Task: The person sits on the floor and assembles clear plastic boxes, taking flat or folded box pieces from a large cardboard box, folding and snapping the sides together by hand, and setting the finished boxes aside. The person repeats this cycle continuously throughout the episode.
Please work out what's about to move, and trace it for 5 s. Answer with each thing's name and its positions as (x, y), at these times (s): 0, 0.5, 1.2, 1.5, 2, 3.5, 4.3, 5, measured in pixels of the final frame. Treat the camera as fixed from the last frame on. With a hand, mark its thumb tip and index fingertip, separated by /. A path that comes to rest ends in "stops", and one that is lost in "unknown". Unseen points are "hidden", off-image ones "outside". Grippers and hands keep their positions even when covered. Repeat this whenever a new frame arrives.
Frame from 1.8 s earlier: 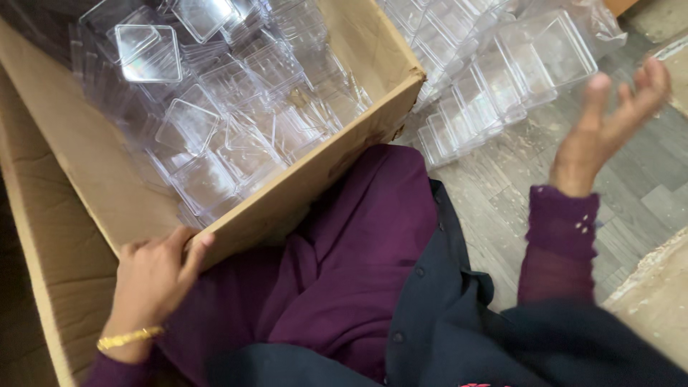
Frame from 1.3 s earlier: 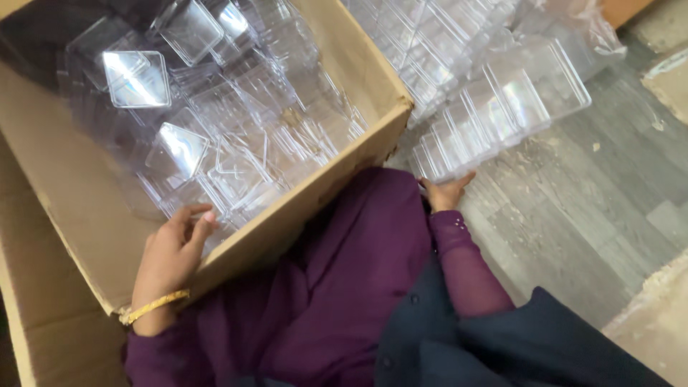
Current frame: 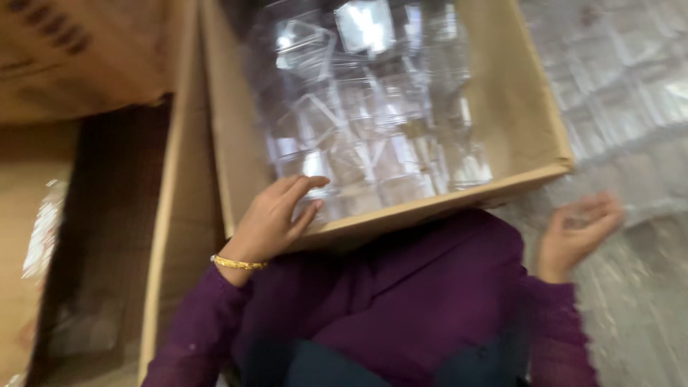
clear plastic box base: hidden hidden (189, 274) (123, 157) (237, 222) (240, 231) (234, 225) (232, 227)
clear plastic box lid: hidden (321, 174) (323, 183) (321, 174) (268, 184) (283, 204) (279, 197) (280, 198)
left hand: (315, 199)/(318, 176) (186, 263)/(180, 247) (179, 252)/(168, 256) (86, 179)/(90, 155) (215, 185)/(157, 153) outside (254, 273)/(208, 209) (244, 227)/(201, 155)
right hand: (560, 208)/(603, 193) (334, 207)/(301, 188) (341, 222)/(335, 220) (320, 178)/(315, 161) (291, 209)/(282, 172) (300, 243)/(260, 186) (289, 239)/(259, 175) (290, 235)/(267, 171)

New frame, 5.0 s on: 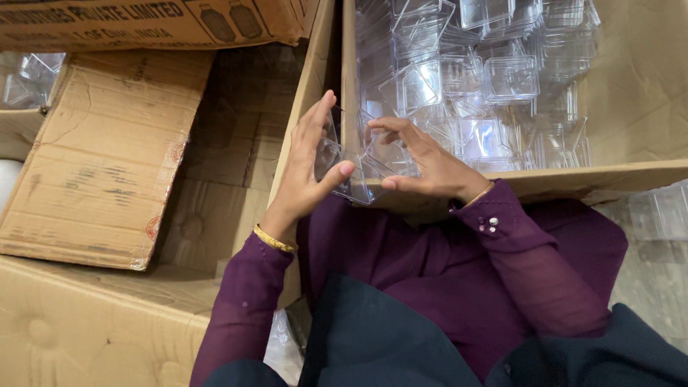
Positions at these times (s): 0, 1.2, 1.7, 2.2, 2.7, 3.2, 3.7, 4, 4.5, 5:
clear plastic box base: (342, 167) (348, 159) (350, 161) (349, 163) (353, 165) (354, 166) (356, 153) (353, 153) (359, 146) (389, 191)
clear plastic box lid: (382, 153) (380, 143) (378, 140) (375, 143) (374, 154) (370, 156) (360, 151) (356, 153) (361, 145) (401, 176)
left hand: (355, 167)/(329, 96) (366, 183)/(321, 94) (369, 189)/(321, 91) (371, 192)/(322, 95) (373, 193)/(331, 94) (366, 182)/(360, 135) (317, 131)/(330, 110) (311, 129)/(327, 117) (303, 126)/(332, 112) (366, 170)/(392, 141)
right hand: (384, 189)/(374, 125) (392, 193)/(386, 108) (380, 196)/(381, 96) (379, 201)/(371, 105) (385, 208)/(366, 117) (377, 199)/(360, 117) (368, 206)/(378, 121) (361, 181)/(374, 125) (367, 179)/(383, 118) (402, 190)/(386, 148)

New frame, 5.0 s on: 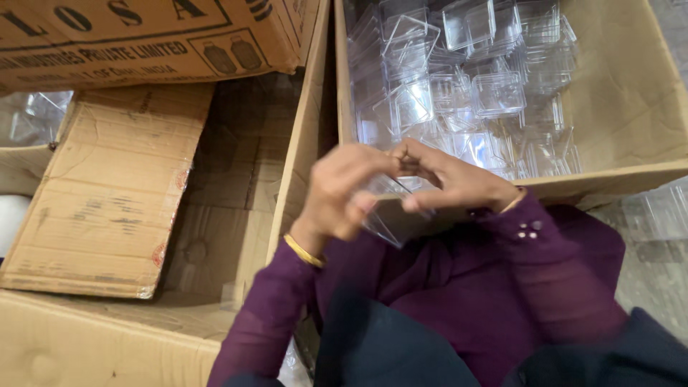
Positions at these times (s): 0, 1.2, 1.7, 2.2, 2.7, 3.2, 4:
clear plastic box base: hidden hidden (248, 152) (331, 175) (344, 173) (351, 182) (358, 179)
clear plastic box lid: hidden (389, 168) (389, 168) (390, 164) (380, 99) (382, 157) (377, 167)
left hand: (367, 188)/(389, 159) (269, 210)/(269, 207) (200, 162)/(194, 127) (295, 179)/(311, 160) (329, 193)/(315, 140) (349, 199)/(318, 114) (373, 217)/(320, 110)
right hand: (401, 205)/(383, 165) (606, 201)/(622, 201) (412, 190)/(385, 164) (401, 187)/(385, 175) (411, 114)/(392, 86) (379, 195)/(371, 127) (377, 224)/(353, 123)

